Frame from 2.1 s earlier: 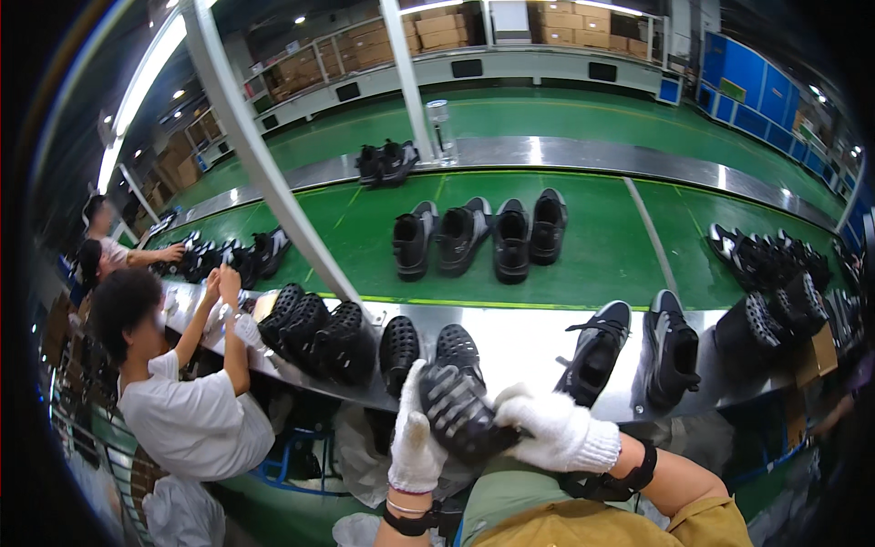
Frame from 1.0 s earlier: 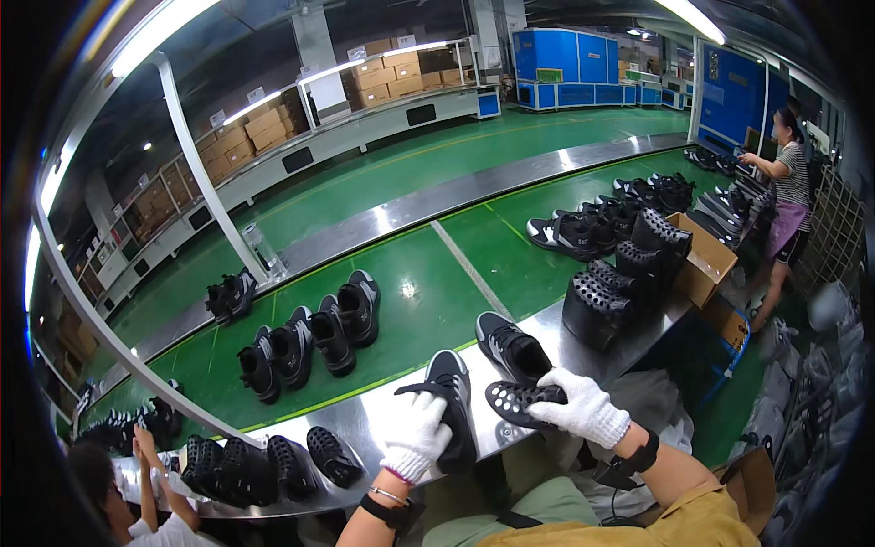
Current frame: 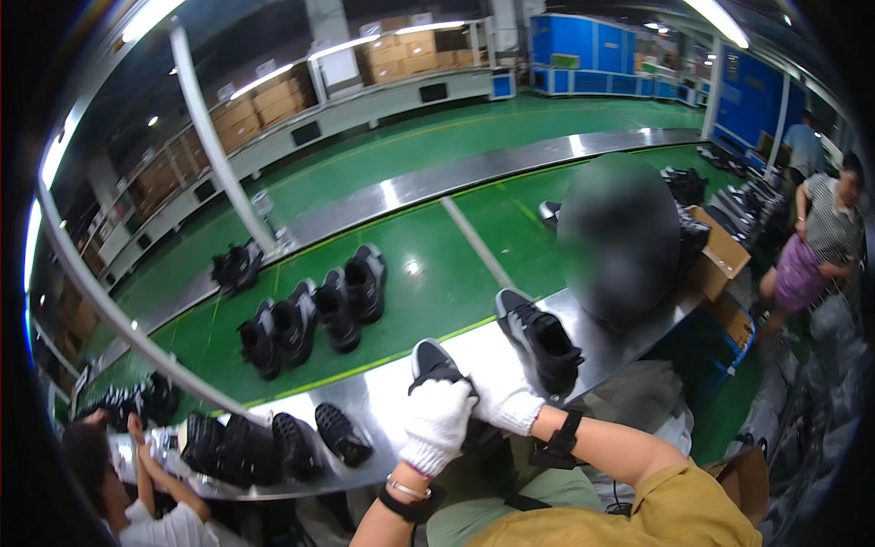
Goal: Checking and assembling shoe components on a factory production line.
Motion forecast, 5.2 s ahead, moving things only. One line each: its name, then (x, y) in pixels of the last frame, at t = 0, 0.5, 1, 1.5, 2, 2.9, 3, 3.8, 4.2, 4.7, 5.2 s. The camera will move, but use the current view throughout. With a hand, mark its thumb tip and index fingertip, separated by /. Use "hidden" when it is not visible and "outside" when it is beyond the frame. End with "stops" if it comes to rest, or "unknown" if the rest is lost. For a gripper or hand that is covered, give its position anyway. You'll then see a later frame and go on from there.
black and grey sneaker: (446, 386) (452, 393) (456, 398) (457, 396) (453, 315) (399, 268) hidden hidden hidden hidden hidden
black and grey sneaker: (539, 342) (539, 342) (539, 342) (539, 342) (491, 286) (443, 255) hidden hidden hidden hidden hidden
left hand: (471, 404)/(467, 393) (457, 407)/(453, 385) (441, 426)/(433, 405) (461, 424)/(436, 401) (476, 394)/(457, 377) (500, 386)/(494, 371) (530, 389)/(530, 372) (686, 542)/(704, 529) (611, 464)/(622, 452) (629, 444)/(640, 439) (632, 462)/(639, 459)
right hand: (458, 399)/(462, 377) (469, 379)/(462, 367) (470, 382)/(459, 373) (551, 399)/(546, 350) (477, 348)/(476, 329) (521, 397)/(526, 399) (523, 410)/(529, 412) unknown

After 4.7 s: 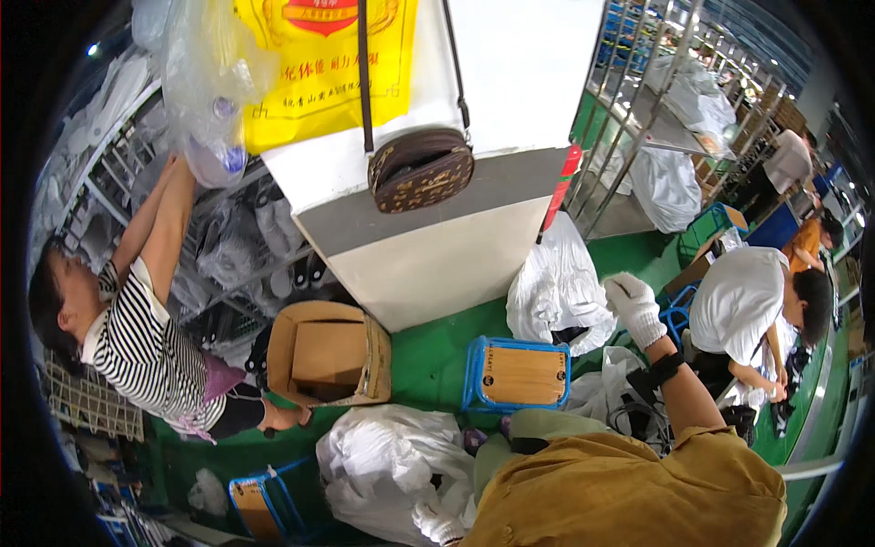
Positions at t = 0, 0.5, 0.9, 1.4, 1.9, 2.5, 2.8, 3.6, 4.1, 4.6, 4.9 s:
left hand: (434, 501)/(417, 498) (428, 481)/(415, 477) (411, 469)/(400, 466) (406, 459)/(397, 456) (423, 408)/(417, 408) (539, 121)/(532, 119) (531, 83)/(519, 71) (519, 99)/(509, 84) (507, 103)/(498, 86) (505, 106)/(492, 84) (515, 101)/(494, 86)
right hand: (608, 284)/(606, 288) (604, 341)/(605, 340) (613, 342)/(612, 345) (623, 362)/(621, 363) (632, 383)/(629, 384) (626, 161)/(619, 168) (594, 53)/(586, 56) outside outside outside outside

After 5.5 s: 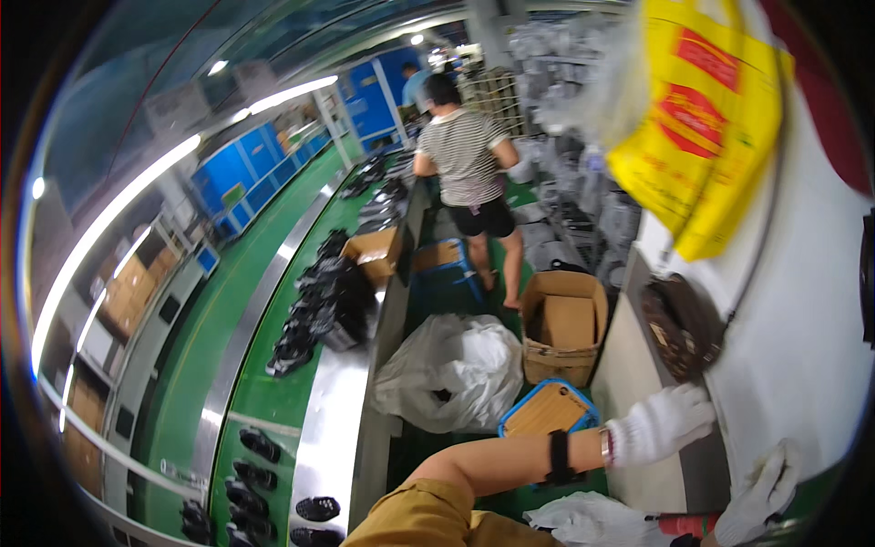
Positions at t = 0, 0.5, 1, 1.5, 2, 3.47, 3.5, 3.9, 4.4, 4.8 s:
blue stool with wooden seat: (548, 414) (548, 414) (548, 414) (545, 423) (585, 447) (540, 458) (540, 458) (545, 452) hidden hidden
left hand: (693, 432)/(702, 418) (372, 392)/(357, 381) (370, 408)/(361, 397) (372, 409)/(363, 398) (364, 417)/(356, 411) (369, 413)/(362, 405) (369, 414)/(363, 405) (367, 412)/(365, 406) (364, 398)/(361, 396) (361, 390)/(354, 386)
right hand: (780, 459)/(788, 447) (511, 389)/(512, 387) (394, 364)/(400, 361) (488, 404)/(496, 401) (542, 426)/(545, 423) (460, 464)/(465, 468) (459, 465)/(464, 469) (466, 460)/(472, 464) (487, 433)/(494, 434) (452, 401)/(456, 401)

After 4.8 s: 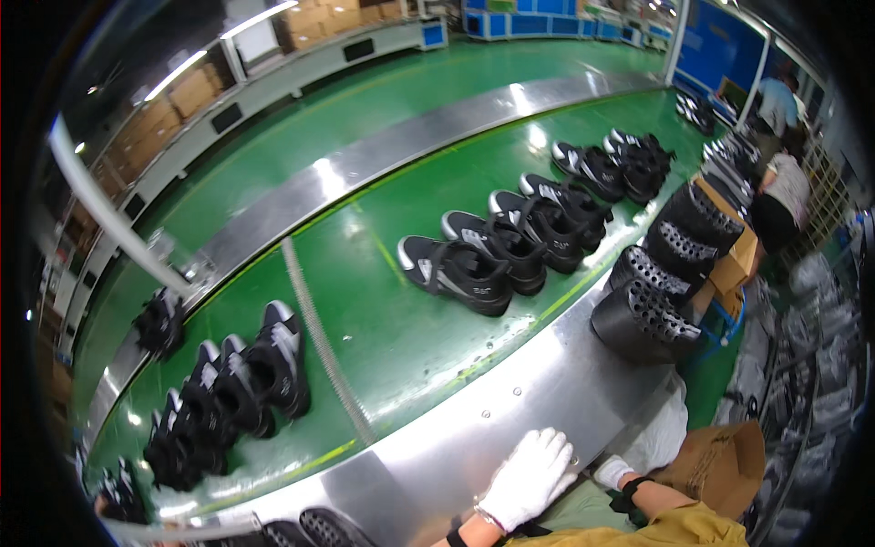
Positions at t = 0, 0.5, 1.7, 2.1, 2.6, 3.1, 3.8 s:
black and grey sneaker: (455, 273) (455, 273) (435, 286) (433, 448) (454, 457) (458, 455) (441, 440)
black and grey sneaker: (495, 250) (495, 250) (469, 255) (497, 419) (522, 439) (522, 439) (514, 432)
short stack of black perforated inserts: hidden hidden hidden hidden (658, 318) (641, 305) (589, 386)
black perforated shoe insert: hidden hidden hidden hidden (659, 310) (642, 297) (589, 377)
left hand: (573, 473)/(565, 449) (538, 517)/(526, 509) (440, 517)/(426, 502) (441, 472)/(412, 457) (526, 506)/(516, 495) (525, 500)/(511, 493) (525, 476)/(524, 466)
right hand: (590, 470)/(591, 468) (591, 495)/(587, 491) (477, 302)/(470, 283) (503, 515)/(501, 492) (664, 354)/(692, 289) (636, 343)/(675, 297) (588, 417)/(625, 368)

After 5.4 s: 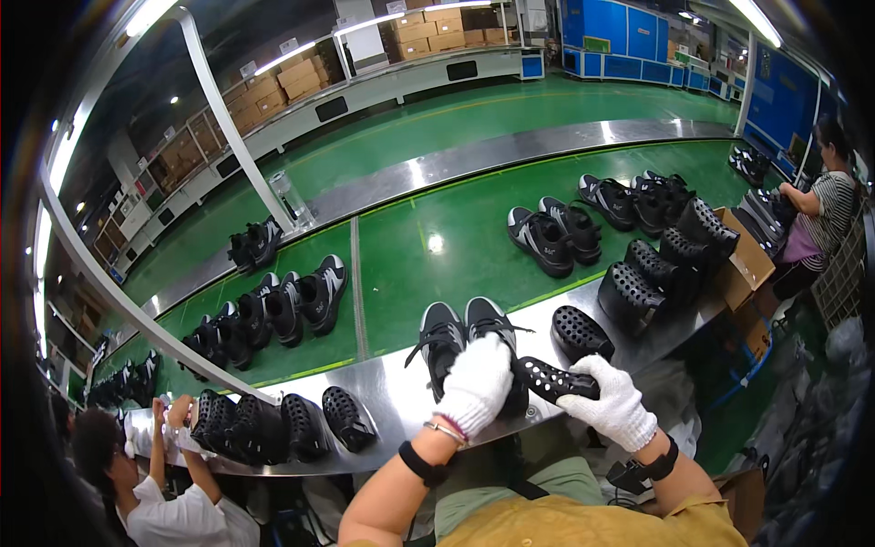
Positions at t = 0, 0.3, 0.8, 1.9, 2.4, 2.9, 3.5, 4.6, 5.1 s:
black and grey sneaker: (442, 347) (442, 347) (442, 347) (442, 347) (442, 347) (442, 347) (442, 347) (436, 364) (438, 382)
black and grey sneaker: (494, 349) (498, 355) (502, 368) (492, 379) (504, 359) (504, 348) stops
black perforated shoe insert: (556, 382) (545, 396) (518, 380) hidden hidden hidden hidden hidden hidden
black perforated shoe insert: (349, 417) (349, 417) (349, 417) (349, 417) (349, 417) (341, 414) (348, 410) (508, 414) (474, 403)
left hand: (503, 369)/(496, 357) (486, 362)/(478, 356) (503, 368)/(499, 363) (473, 398)/(476, 385) (461, 418)/(456, 396) (369, 448)/(335, 423) (370, 451)/(345, 432) (431, 386)/(423, 354) (450, 382)/(444, 372)
right hand: (566, 396)/(576, 371) (559, 414)/(564, 383) (516, 398)/(527, 358) (522, 394)/(526, 384) (530, 357)/(523, 334) (363, 435)/(354, 417) (372, 432)/(365, 411) (517, 424)/(524, 397) (479, 402)/(491, 378)

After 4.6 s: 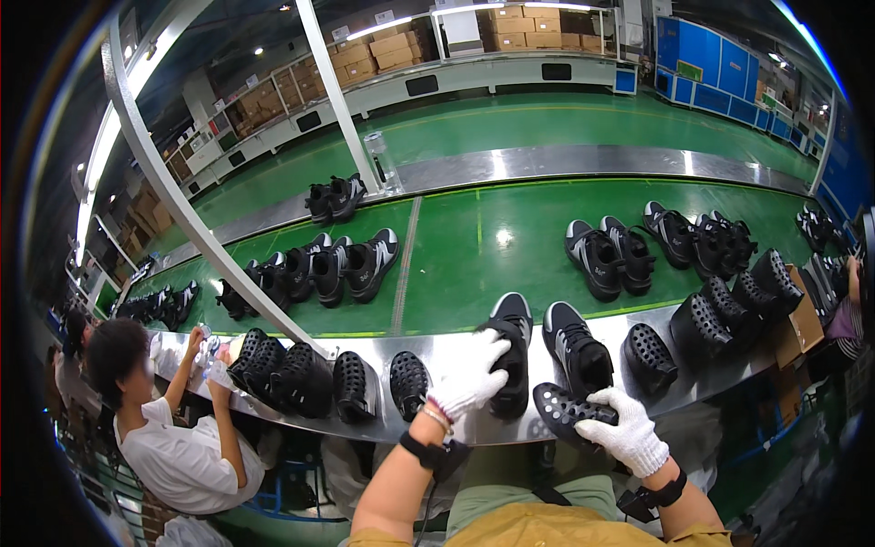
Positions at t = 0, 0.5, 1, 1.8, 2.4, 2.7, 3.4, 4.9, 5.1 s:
black and grey sneaker: (509, 353) (507, 370) (498, 375) (496, 381) (498, 386) (499, 385) (529, 352) (435, 278) (435, 278)
black and grey sneaker: (578, 350) (578, 350) (578, 350) (578, 350) (578, 350) (578, 350) (573, 343) (473, 269) (473, 269)
black and grey sneaker: (592, 258) (592, 258) (592, 258) (592, 258) (592, 258) (592, 258) (592, 258) (513, 348) (511, 353)
black and grey sneaker: (626, 254) (626, 254) (626, 254) (626, 254) (626, 254) (626, 254) (626, 254) (541, 321) (536, 323)
black perforated shoe insert: (574, 416) (548, 398) (518, 382) hidden hidden hidden hidden hidden hidden
left hand: (502, 373)/(502, 340) (523, 373)/(519, 362) (506, 372)/(510, 361) (508, 393)/(504, 370) (478, 410)/(452, 385) (482, 413)/(474, 392) (540, 380)/(515, 350) (518, 390)/(501, 367) (500, 409)/(483, 388)
right hand: (581, 427)/(591, 403) (556, 397)/(568, 377) (508, 400)/(522, 360) (518, 375)/(513, 361) (514, 371)/(505, 365) (516, 373)/(508, 366) (569, 428)/(563, 383) (546, 392)/(542, 372) (546, 382)/(543, 367)

